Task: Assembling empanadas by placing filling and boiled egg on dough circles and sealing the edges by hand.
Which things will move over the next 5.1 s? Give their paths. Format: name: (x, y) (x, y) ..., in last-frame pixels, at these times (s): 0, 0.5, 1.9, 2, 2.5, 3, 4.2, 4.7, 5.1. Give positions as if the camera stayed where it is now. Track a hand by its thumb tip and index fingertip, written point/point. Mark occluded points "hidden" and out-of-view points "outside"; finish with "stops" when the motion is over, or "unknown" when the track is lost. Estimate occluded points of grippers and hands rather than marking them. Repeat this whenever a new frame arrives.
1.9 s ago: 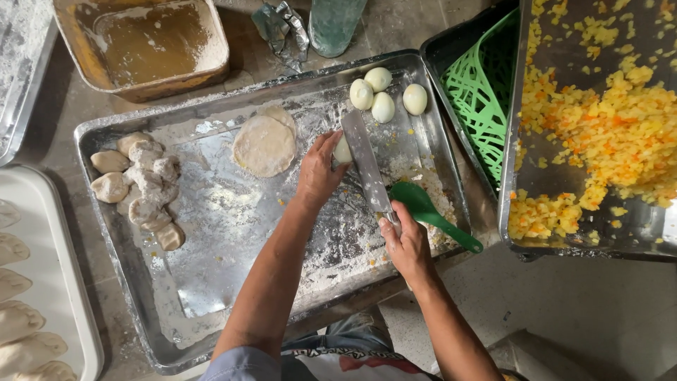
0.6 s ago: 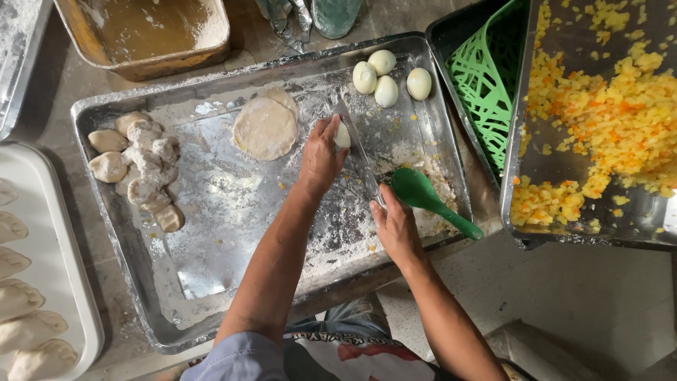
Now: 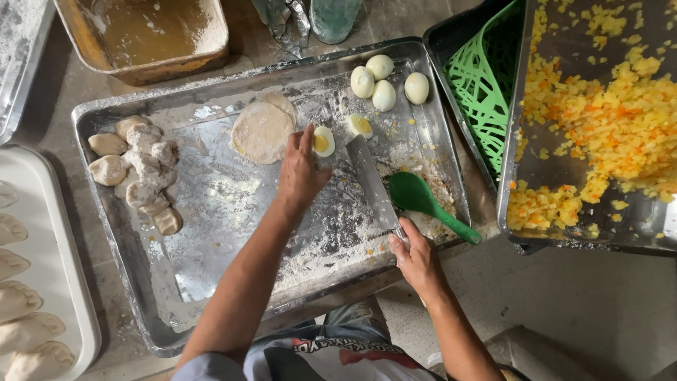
cleaver with white handle: (378, 194) (382, 189) (355, 164) (360, 166) (359, 187) (357, 187) (368, 169) (366, 162) (361, 164)
peeled boiled egg: (323, 141) (331, 144) (325, 141) (326, 146) (321, 150) (321, 157) (335, 126) (330, 125) (330, 129)
left hand: (324, 173)/(312, 128) (324, 161)/(330, 136) (326, 147)/(326, 132) (326, 152)/(326, 142) (324, 157)/(323, 148) (323, 164)/(321, 157) (333, 135)/(331, 127) (327, 138)/(326, 126) (329, 139)/(323, 132)
right hand: (396, 237)/(399, 223) (395, 235)/(393, 222) (368, 201)/(371, 188) (375, 211)/(380, 196) (379, 225)/(379, 210) (385, 230)/(383, 215) (383, 210)/(387, 195) (382, 201)/(383, 189) (383, 207)/(383, 192)

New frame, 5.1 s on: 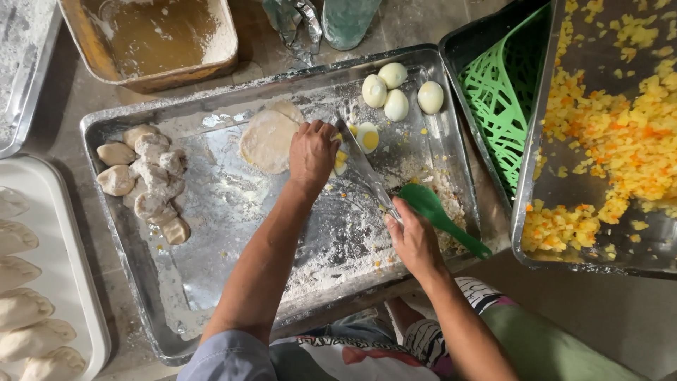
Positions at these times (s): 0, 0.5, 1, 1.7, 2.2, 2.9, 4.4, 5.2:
cleaver with white handle: (369, 175) (417, 181) (412, 192) (396, 192) (402, 196) (393, 191) (421, 210) (396, 219)
boiled egg half: (367, 138) (370, 140) (380, 147) (373, 145) (375, 151) (371, 149) stops
left hand: (337, 145)/(331, 138) (352, 143)/(373, 132) (367, 156)/(372, 143) (369, 155)/(372, 141) (361, 156)/(379, 140) (363, 154)/(365, 152) (384, 175)/(388, 166) (366, 186)/(361, 178)
right hand: (390, 220)/(391, 204) (423, 225)/(419, 217) (419, 240)/(423, 226) (403, 231)/(402, 218) (412, 238)/(410, 229) (404, 232)/(403, 220) (421, 255)/(415, 255) (415, 268)/(417, 253)

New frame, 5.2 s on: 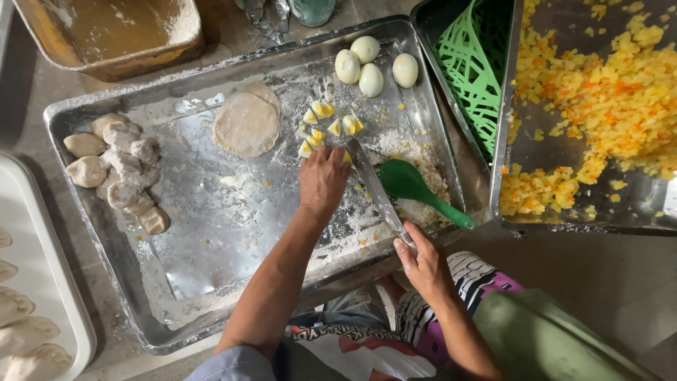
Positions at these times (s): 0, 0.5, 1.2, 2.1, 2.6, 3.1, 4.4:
cleaver with white handle: (378, 194) (379, 194) (371, 192) (444, 168) (364, 192) (368, 204) (422, 169)
left hand: (347, 163)/(341, 155) (344, 167)/(337, 152) (338, 166)/(334, 160) (325, 188)/(323, 176) (330, 141)/(331, 133) (345, 146)/(347, 149) (234, 121)/(230, 116)
right hand: (399, 240)/(401, 226) (400, 237)/(400, 228) (391, 238)/(394, 220) (455, 203)/(459, 189) (395, 242)/(388, 222) (392, 249)/(385, 227) (250, 204)/(239, 196)

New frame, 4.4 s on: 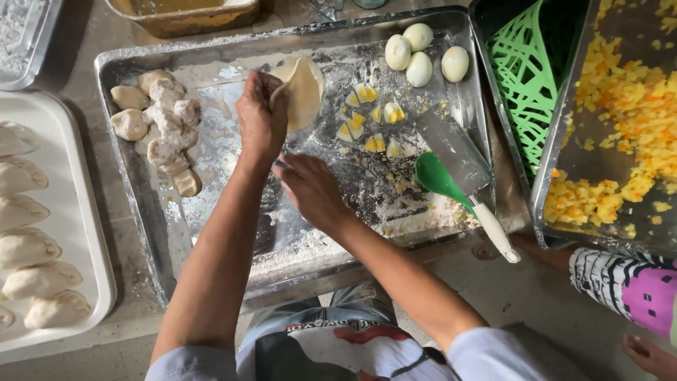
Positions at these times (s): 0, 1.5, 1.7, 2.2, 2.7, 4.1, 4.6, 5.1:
green plastic spoon: (441, 180) (441, 180) (441, 180) (441, 180) (442, 181) (335, 206) (349, 214) (356, 202)
flat dough circle: (299, 93) (317, 182) (321, 185) (328, 188) (327, 189) (325, 201) stops
left hand: (280, 93)/(278, 87) (313, 203)/(304, 188) (324, 202)/(315, 179) (332, 199)/(320, 178) (331, 202)/(316, 177) (319, 194)/(316, 183) (319, 193)/(322, 189) (298, 205)/(297, 192)
right hand: (283, 179)/(274, 169) (332, 190)/(324, 178) (418, 184)/(417, 166) (467, 202)/(477, 179) (471, 219)/(484, 200) (359, 220)/(366, 198) (380, 221)/(374, 221) (384, 224)/(388, 220)

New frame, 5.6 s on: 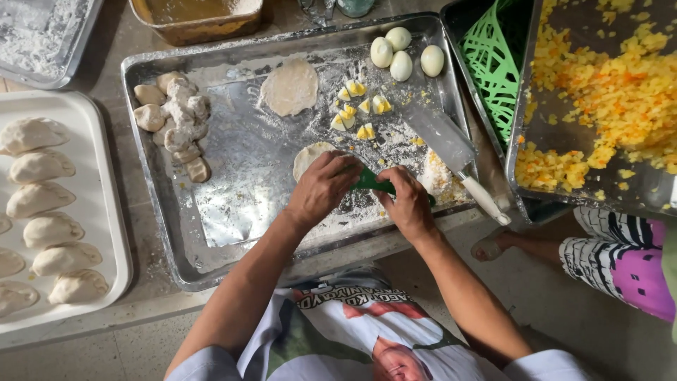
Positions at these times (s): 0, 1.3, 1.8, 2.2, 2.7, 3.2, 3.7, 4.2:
green plastic spoon: (369, 181) (367, 174) (361, 169) (370, 168) (359, 168) (355, 175) (361, 178) (362, 172)
left hand: (361, 176)/(363, 169) (323, 163)/(328, 154) (336, 167)/(339, 166) (318, 163)/(324, 159) (332, 162)/(324, 163) (321, 156)/(316, 169) (300, 167)/(305, 166) (307, 169)/(311, 170)
right hand: (377, 190)/(379, 180) (387, 191)/(390, 181) (382, 187)/(383, 176) (392, 188)/(395, 178) (380, 189)/(383, 178) (374, 196)/(378, 185) (375, 200)/(378, 193) (379, 192)/(378, 185)

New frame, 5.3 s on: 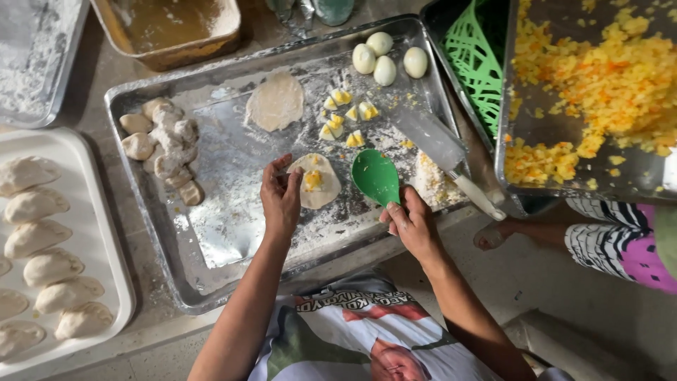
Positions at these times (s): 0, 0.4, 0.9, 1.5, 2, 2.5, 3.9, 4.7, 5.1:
green plastic spoon: (379, 181) (536, 134) (605, 127) (665, 92) (577, 132) (633, 115) (555, 136) (487, 132) (351, 162)
left hand: (297, 168)/(288, 156) (422, 165)/(420, 145) (550, 145)/(560, 123) (549, 124)/(555, 107) (540, 120)/(547, 101) (520, 155)/(525, 120) (531, 126)/(534, 121) (342, 154)/(343, 145) (296, 187)/(292, 177)
right hand: (390, 202)/(387, 202) (545, 172)/(540, 159) (641, 148)/(649, 112) (673, 133)/outside (595, 154)/(589, 137) (648, 143)/(655, 116) (572, 164)/(564, 147) (501, 165)/(499, 138) (368, 178)/(362, 161)

